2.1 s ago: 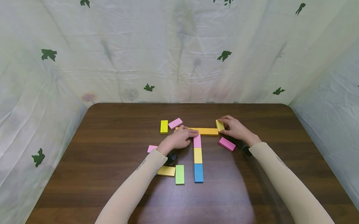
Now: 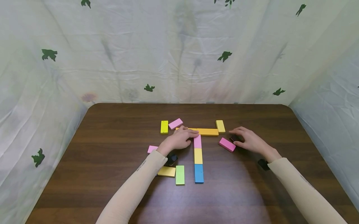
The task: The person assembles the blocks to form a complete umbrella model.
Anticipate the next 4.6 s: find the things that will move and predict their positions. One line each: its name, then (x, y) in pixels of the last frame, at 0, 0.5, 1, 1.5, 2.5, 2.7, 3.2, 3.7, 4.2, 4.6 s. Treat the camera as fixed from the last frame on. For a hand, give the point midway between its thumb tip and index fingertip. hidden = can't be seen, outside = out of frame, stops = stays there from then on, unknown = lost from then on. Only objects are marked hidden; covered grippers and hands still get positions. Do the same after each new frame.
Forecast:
dark brown block: (235, 138) (237, 141) (237, 138) (234, 130) (224, 120) (222, 118) (219, 115) (217, 113) stops
right hand: (226, 137) (229, 140) (229, 137) (226, 129) (216, 119) (215, 117) (212, 114) stops

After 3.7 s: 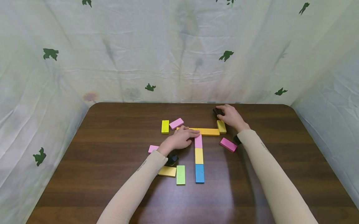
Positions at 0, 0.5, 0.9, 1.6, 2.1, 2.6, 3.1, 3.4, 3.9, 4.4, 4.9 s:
right hand: (212, 111) (211, 112) (211, 113) (212, 113) (212, 113) (213, 113) (216, 114) (217, 118) (219, 128) (220, 137) (219, 143)

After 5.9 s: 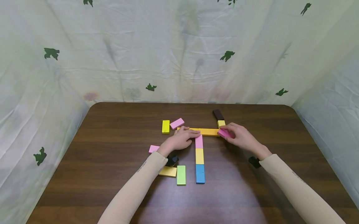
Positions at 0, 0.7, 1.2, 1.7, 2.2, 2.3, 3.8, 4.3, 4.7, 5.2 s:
hot pink block: (225, 134) (220, 125) (217, 121) (215, 115) (210, 110) (210, 110) (204, 111) (205, 109) stops
right hand: (218, 133) (213, 125) (210, 120) (208, 114) (204, 110) (204, 110) (204, 113) (206, 111) stops

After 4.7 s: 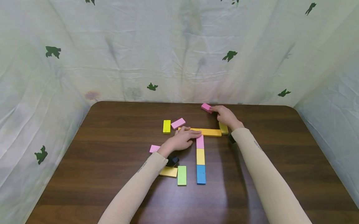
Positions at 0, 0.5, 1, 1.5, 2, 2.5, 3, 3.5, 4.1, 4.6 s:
right hand: (209, 112) (210, 111) (211, 111) (213, 110) (213, 112) (212, 112) (209, 112) (209, 112) (213, 115) (214, 117)

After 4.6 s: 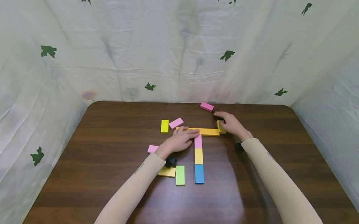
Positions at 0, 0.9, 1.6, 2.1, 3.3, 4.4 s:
light pink block: (176, 123) (176, 123) (176, 123) (176, 123) (178, 122) (185, 112)
left hand: (191, 137) (175, 129) (170, 128) (169, 126) (173, 121) (179, 110)
right hand: (212, 117) (204, 126) (196, 137) stops

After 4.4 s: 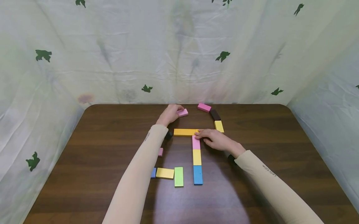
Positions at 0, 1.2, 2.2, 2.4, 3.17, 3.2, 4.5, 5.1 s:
light pink block: (182, 113) (186, 110) (190, 107) (191, 107) hidden hidden (191, 106) (191, 106)

